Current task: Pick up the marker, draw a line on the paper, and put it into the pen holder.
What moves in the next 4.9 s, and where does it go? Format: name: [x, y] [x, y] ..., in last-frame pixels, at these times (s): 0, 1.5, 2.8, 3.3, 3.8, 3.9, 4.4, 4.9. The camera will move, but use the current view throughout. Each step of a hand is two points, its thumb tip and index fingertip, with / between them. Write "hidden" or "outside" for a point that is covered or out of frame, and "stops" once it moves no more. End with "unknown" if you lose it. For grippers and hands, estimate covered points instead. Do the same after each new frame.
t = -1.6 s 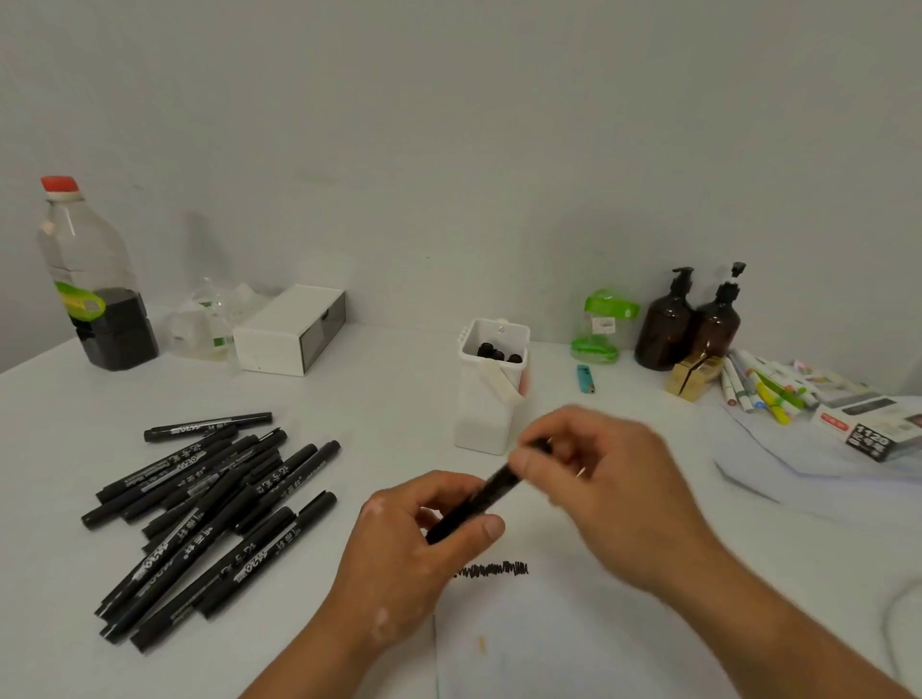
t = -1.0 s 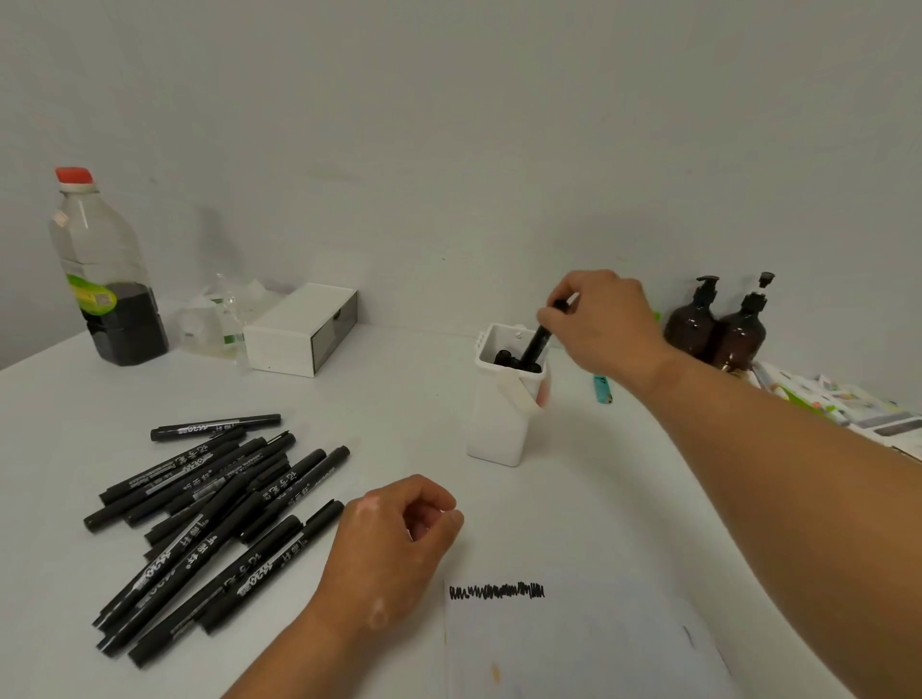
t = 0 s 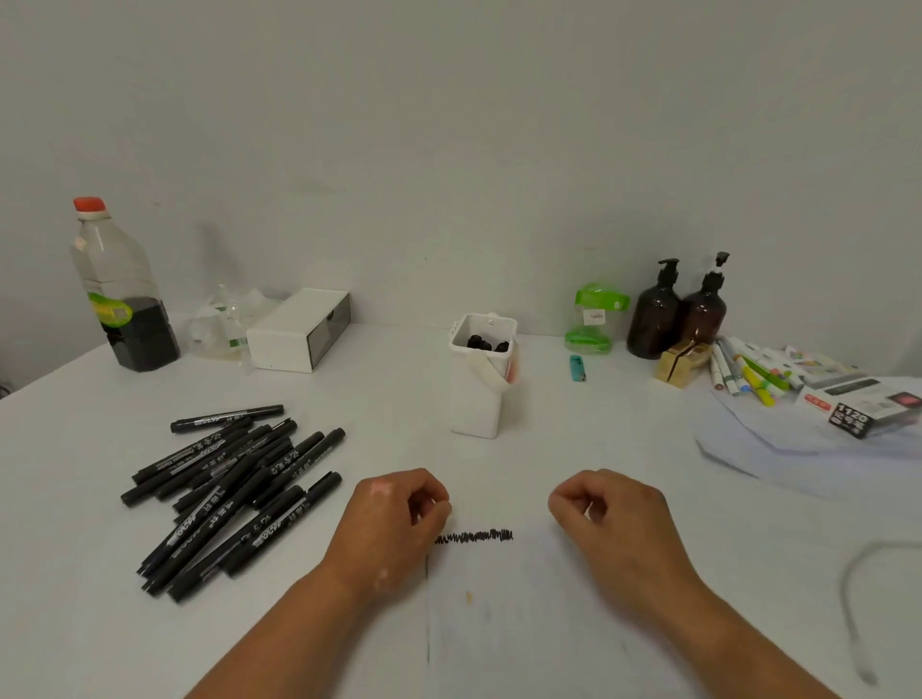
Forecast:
black marker: [284, 523] [498, 496] [537, 521] [544, 527] [558, 518] [601, 491] [574, 512] [569, 514]
left hand: [443, 504]/[446, 510] [492, 504]/[490, 479] [534, 530]/[523, 533] [540, 541]/[508, 555] [555, 556]/[521, 529] [533, 554]/[502, 504] [517, 562]/[503, 511] [516, 562]/[500, 512]
right hand: [557, 507]/[556, 522] [513, 530]/[531, 518] [533, 523]/[531, 521] [541, 528]/[536, 527] [544, 521]/[550, 520] [584, 486]/[590, 496] [531, 521]/[537, 516] [529, 526]/[531, 519]

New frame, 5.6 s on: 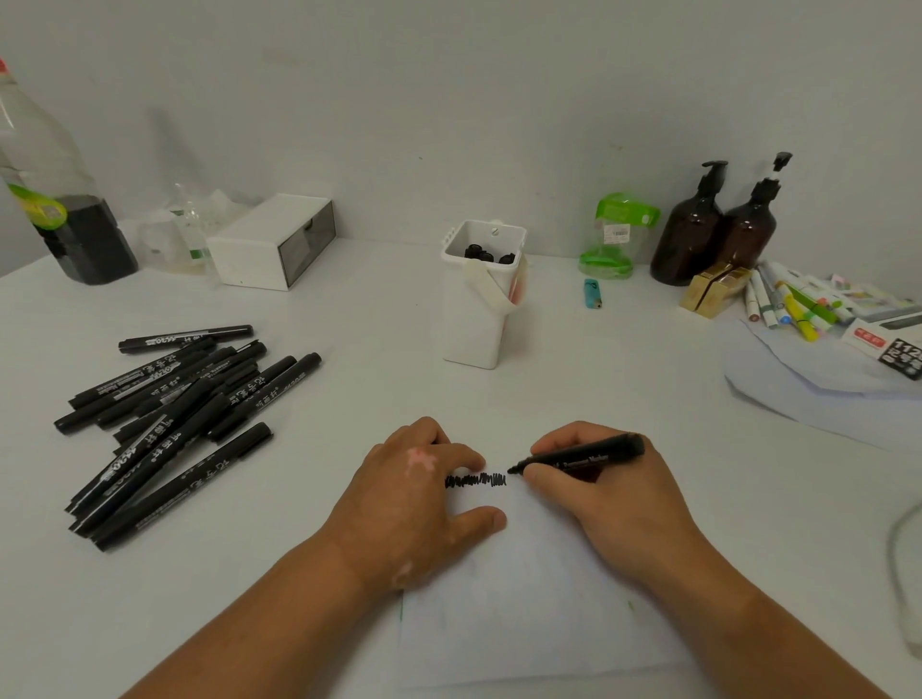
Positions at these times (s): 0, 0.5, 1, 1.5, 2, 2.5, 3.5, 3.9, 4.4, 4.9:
black marker: [578, 457] [579, 458] [581, 463] [584, 462] [635, 416] [606, 430] [543, 457] [536, 455] [629, 416] [796, 468]
left hand: [509, 510]/[494, 452] [509, 509]/[494, 451] [509, 509]/[494, 451] [510, 512]/[493, 456] [430, 449]/[442, 396] [471, 439]/[490, 424] [482, 434]/[485, 458] [480, 429]/[479, 450] [443, 409]/[456, 415] [443, 432]/[445, 441]
right hand: [529, 469]/[533, 457] [537, 474]/[532, 459] [538, 479]/[532, 460] [538, 485]/[533, 468] [592, 427]/[593, 411] [620, 427]/[596, 425] [561, 470]/[560, 466] [543, 462]/[548, 461] [633, 444]/[641, 445] [790, 476]/[818, 504]

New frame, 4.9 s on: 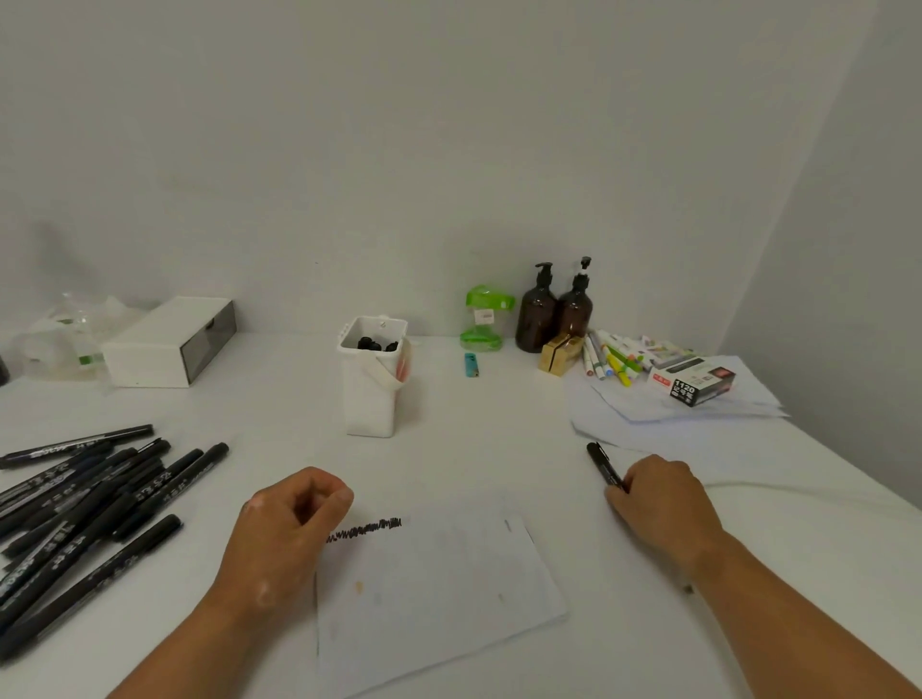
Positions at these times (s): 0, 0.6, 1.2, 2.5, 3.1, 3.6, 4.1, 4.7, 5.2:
black marker: [91, 585] [91, 585] [225, 533] [435, 500] [443, 509] [467, 481] [451, 500] [459, 498] [490, 466]
left hand: [346, 492]/[348, 499] [229, 561]/[233, 558] [215, 546]/[224, 538] [411, 516]/[408, 520] [431, 529]/[418, 516] [403, 551]/[390, 510] [403, 556]/[390, 513] [403, 557]/[390, 515] [333, 502]/[349, 459]
right hand: [612, 487]/[632, 504] [440, 526]/[447, 516] [431, 536]/[429, 526] [415, 500]/[416, 501] [413, 514]/[419, 510] [425, 495]/[427, 494] [413, 515]/[413, 509] [418, 515]/[419, 509] [452, 472]/[460, 478]

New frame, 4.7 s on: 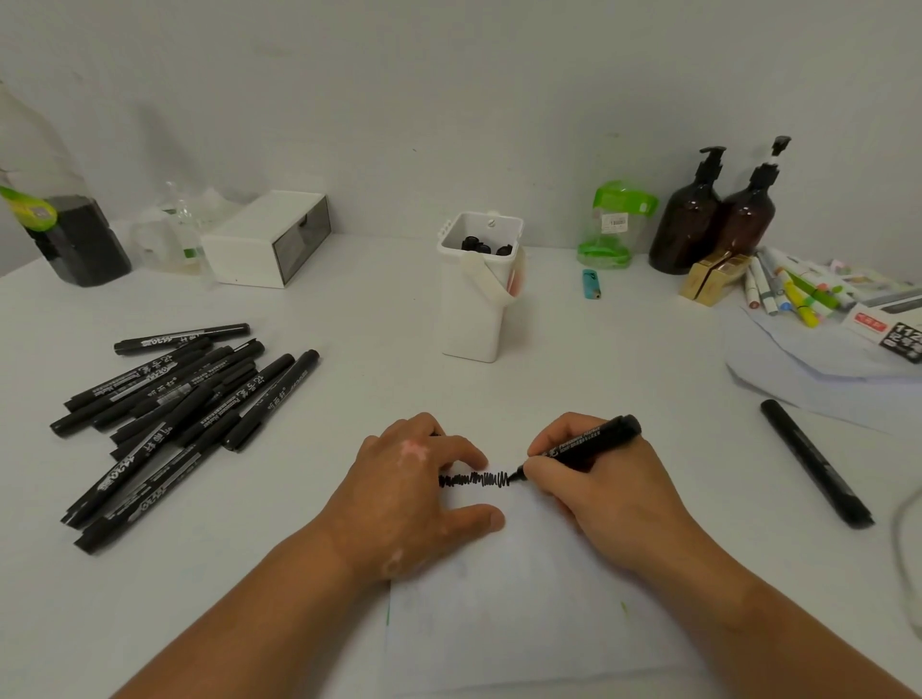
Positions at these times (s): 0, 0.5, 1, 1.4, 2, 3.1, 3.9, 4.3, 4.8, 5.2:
black marker: [578, 448] [631, 416] [614, 419] [593, 433] [547, 441] [470, 388] [528, 153] [493, 239] stops
left hand: [508, 513]/[492, 457] [427, 435]/[449, 388] [471, 428]/[484, 412] [472, 438]/[489, 437] [477, 409]/[477, 442] [477, 404]/[488, 410] [402, 365]/[412, 408] [410, 368]/[409, 413] [419, 378]/[407, 421] [427, 408]/[408, 443]
right hand: [527, 464]/[530, 457] [582, 421]/[590, 429] [610, 422]/[602, 418] [583, 441]/[574, 420] [563, 454]/[550, 442] [538, 430]/[546, 404] [544, 113]/[541, 115] [496, 217]/[497, 241] [525, 196]/[510, 219] [546, 455]/[546, 476]

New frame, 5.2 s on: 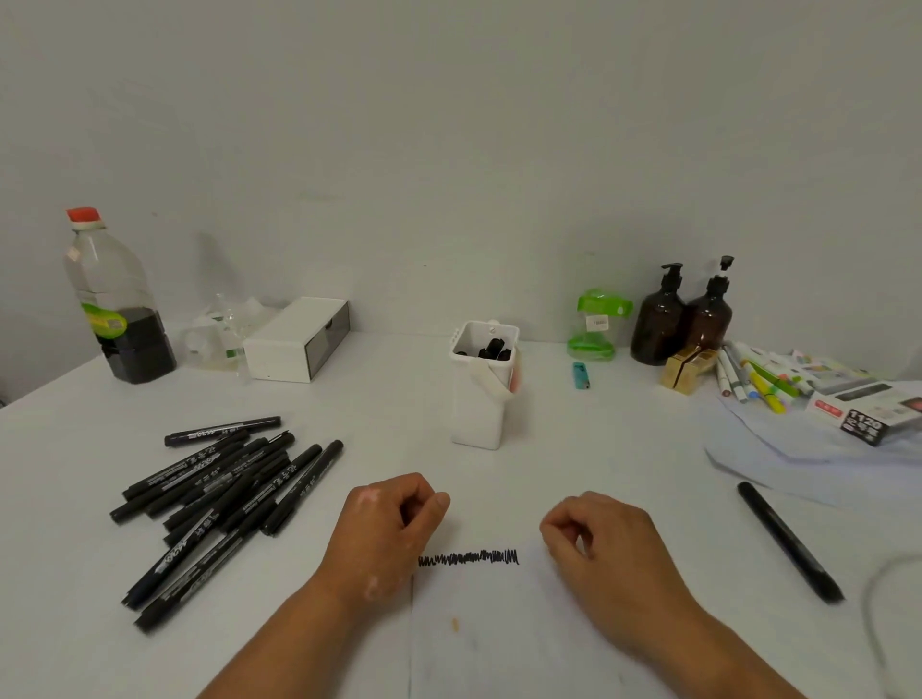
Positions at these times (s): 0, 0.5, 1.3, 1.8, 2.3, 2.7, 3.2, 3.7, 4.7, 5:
black marker: [277, 486] [299, 463] [510, 509] [534, 521] [545, 539] [605, 510] [575, 532] [577, 534] [630, 496] [614, 496]
left hand: [443, 493]/[427, 525] [291, 496]/[291, 493] [461, 508]/[491, 507] [518, 537]/[509, 542] [534, 556]/[513, 559] [523, 580]/[498, 524] [516, 587]/[502, 537] [515, 586]/[499, 540] [415, 531]/[455, 486] [456, 529]/[455, 494]
right hand: [548, 535]/[548, 555] [545, 541]/[546, 561] [539, 519]/[546, 487] [536, 523]/[530, 514] [527, 541]/[527, 543] [595, 510]/[565, 508] [542, 541]/[539, 534] [547, 544]/[541, 538] [593, 500]/[599, 504] [582, 496]/[591, 505]

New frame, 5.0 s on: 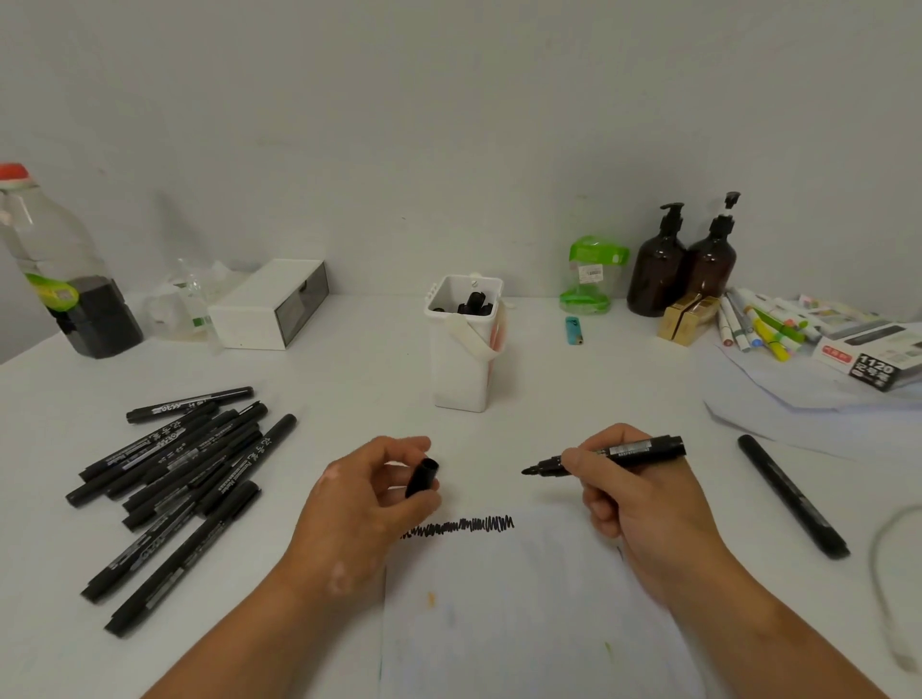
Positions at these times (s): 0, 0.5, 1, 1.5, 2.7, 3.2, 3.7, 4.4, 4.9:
black marker: [604, 457] [557, 474] [501, 499] [500, 496] [479, 304] [458, 276] [459, 305] hidden hidden
left hand: [434, 499]/[431, 462] [458, 498]/[467, 469] [456, 484]/[452, 492] [457, 482]/[453, 498] [405, 442]/[414, 435] [391, 445]/[397, 450] [392, 450]/[399, 459] [391, 471]/[400, 479] [241, 545]/[236, 528]
right hand: [568, 460]/[578, 468] [553, 472]/[547, 467] [521, 507]/[508, 487] [514, 506]/[510, 494] [518, 260]/[514, 262] [457, 249]/[458, 249] [472, 286]/[479, 294] [554, 452]/[546, 470] [539, 524]/[538, 550]

